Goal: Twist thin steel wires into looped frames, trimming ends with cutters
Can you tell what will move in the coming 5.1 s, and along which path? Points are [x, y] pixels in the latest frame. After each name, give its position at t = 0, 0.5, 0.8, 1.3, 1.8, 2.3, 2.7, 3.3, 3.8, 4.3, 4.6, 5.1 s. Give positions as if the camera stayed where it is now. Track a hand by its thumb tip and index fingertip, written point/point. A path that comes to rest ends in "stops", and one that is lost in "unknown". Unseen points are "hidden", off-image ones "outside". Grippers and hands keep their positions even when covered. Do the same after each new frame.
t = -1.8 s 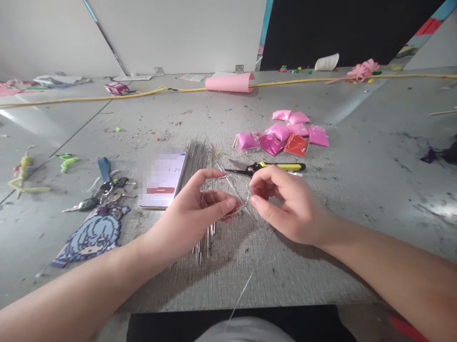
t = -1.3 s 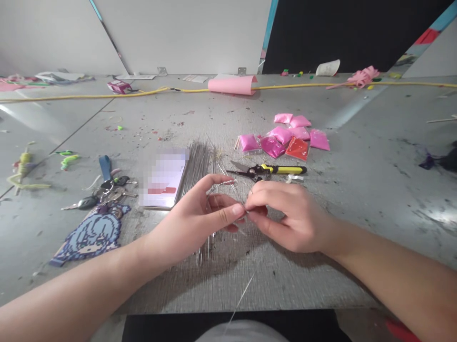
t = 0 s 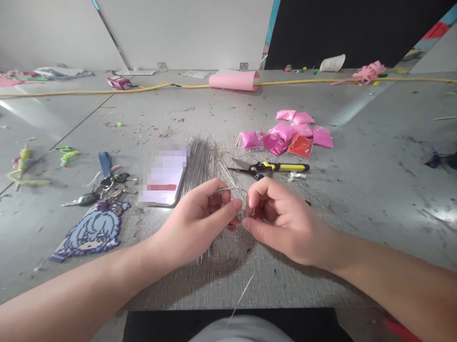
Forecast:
twisted steel wire loop: [232, 205] [234, 206] [234, 207] [231, 200] [225, 196] [224, 197] [234, 201] [225, 191] [226, 197] [232, 200] [236, 203] [238, 202]
left hand: [244, 199]/[229, 209] [247, 202]/[233, 209] [245, 200]/[231, 207] [240, 192]/[229, 199] [232, 186]/[221, 196] [230, 192]/[223, 194] [231, 200]/[232, 203] [235, 184]/[224, 191] [227, 185]/[229, 199] [239, 205]/[236, 198] [241, 208]/[235, 196] [250, 207]/[237, 200]
right hand: [247, 224]/[255, 212] [246, 204]/[243, 204] [253, 211]/[245, 208] [245, 215]/[248, 207] [238, 203]/[249, 220] [238, 204]/[253, 217] [234, 203]/[244, 216] [243, 211]/[246, 189] [244, 213]/[254, 221] [247, 210]/[272, 204] [247, 212]/[259, 197] [249, 217]/[240, 198]

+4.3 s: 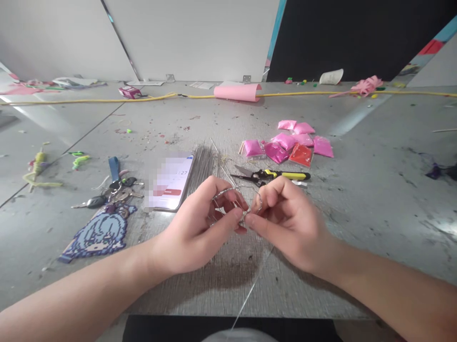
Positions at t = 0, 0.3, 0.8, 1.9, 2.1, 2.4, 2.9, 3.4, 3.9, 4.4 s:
twisted steel wire loop: [236, 206] [239, 209] [241, 208] [234, 208] [232, 206] [230, 204] [237, 209] [226, 201] [231, 204] [232, 205]
left hand: [242, 211]/[239, 204] [244, 214]/[239, 202] [252, 213]/[240, 206] [253, 204]/[228, 204] [247, 205]/[223, 203] [244, 204]/[222, 200] [242, 215]/[232, 212] [240, 193]/[223, 192] [238, 203]/[224, 201] [236, 207]/[223, 204]
right hand: [250, 216]/[273, 211] [249, 218]/[261, 204] [251, 223]/[243, 204] [244, 225]/[251, 225] [242, 221]/[251, 226] [242, 219]/[252, 228] [244, 223]/[252, 231] [244, 220]/[244, 218] [244, 227]/[247, 230] [244, 220]/[247, 222]

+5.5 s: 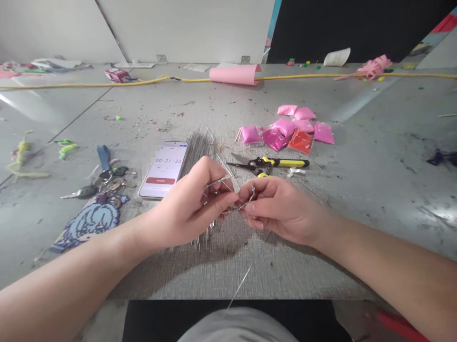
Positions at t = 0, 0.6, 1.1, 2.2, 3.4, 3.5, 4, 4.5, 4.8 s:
twisted steel wire loop: [230, 195] [222, 185] [227, 192] [228, 192] [230, 199] [230, 199] [228, 193] [229, 198] [224, 188]
left hand: [230, 201]/[218, 192] [233, 177]/[220, 179] [235, 187]/[223, 191] [240, 188]/[222, 191] [248, 197]/[228, 196] [246, 196]/[227, 197] [233, 197]/[223, 191] [233, 201]/[232, 200] [235, 188]/[220, 185]
right hand: [241, 213]/[243, 204] [247, 202]/[244, 184] [240, 218]/[250, 214] [246, 208]/[238, 191] [244, 225]/[255, 210] [245, 221]/[257, 210] [236, 197]/[247, 201] [239, 199]/[258, 211] [245, 191]/[249, 210]

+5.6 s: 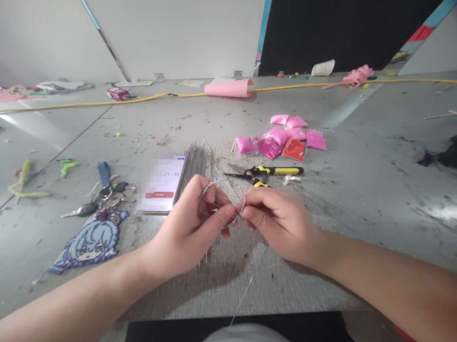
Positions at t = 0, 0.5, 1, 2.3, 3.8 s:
twisted steel wire loop: [221, 204] [227, 211] [226, 206] [231, 208] [225, 204]
left hand: [233, 205]/[213, 209] [232, 214]/[218, 217] [230, 216]/[229, 212] [237, 214]/[228, 215] [232, 198]/[224, 200]
right hand: [242, 211]/[247, 222] [240, 211]/[255, 223] [237, 223]/[251, 218] [240, 220]/[236, 215] [240, 213]/[247, 214]

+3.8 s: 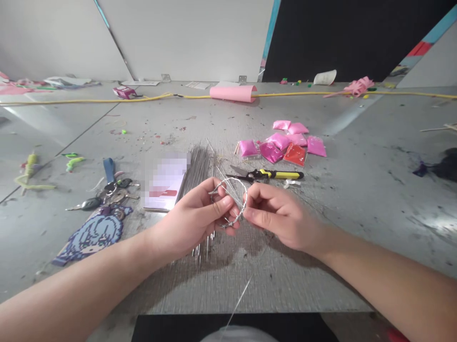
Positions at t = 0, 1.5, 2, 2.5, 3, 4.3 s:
twisted steel wire loop: [228, 203] [227, 206] [236, 208] [238, 205] [250, 217] [227, 208]
left hand: [235, 199]/[227, 200] [236, 213]/[233, 194] [227, 216]/[235, 217] [227, 216]/[237, 214] [225, 227]/[249, 219] [235, 217]/[234, 203]
right hand: [242, 213]/[249, 215] [242, 202]/[249, 212] [240, 206]/[251, 220] [238, 209]/[244, 218] [241, 223]/[246, 224] [240, 214]/[241, 217]

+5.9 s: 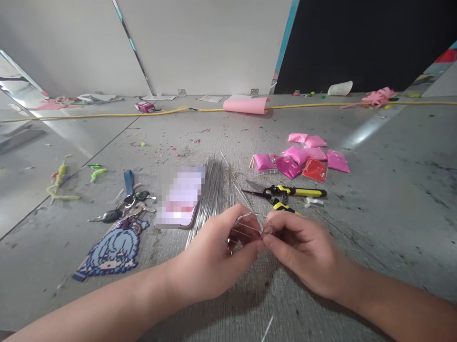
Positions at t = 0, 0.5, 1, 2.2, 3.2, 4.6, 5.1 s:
twisted steel wire loop: [248, 232] [250, 229] [263, 236] [256, 232] [252, 235] [248, 235] [247, 229]
left hand: [262, 244]/[258, 240] [266, 242]/[256, 236] [255, 247]/[261, 247] [272, 253]/[253, 224] [274, 264]/[261, 243] [261, 243]/[260, 236] [267, 233]/[254, 225]
right hand: [264, 237]/[273, 247] [266, 235]/[268, 243] [270, 243]/[285, 250] [275, 249]/[276, 243] [271, 256]/[285, 259] [268, 231]/[281, 246] [272, 241]/[275, 246]

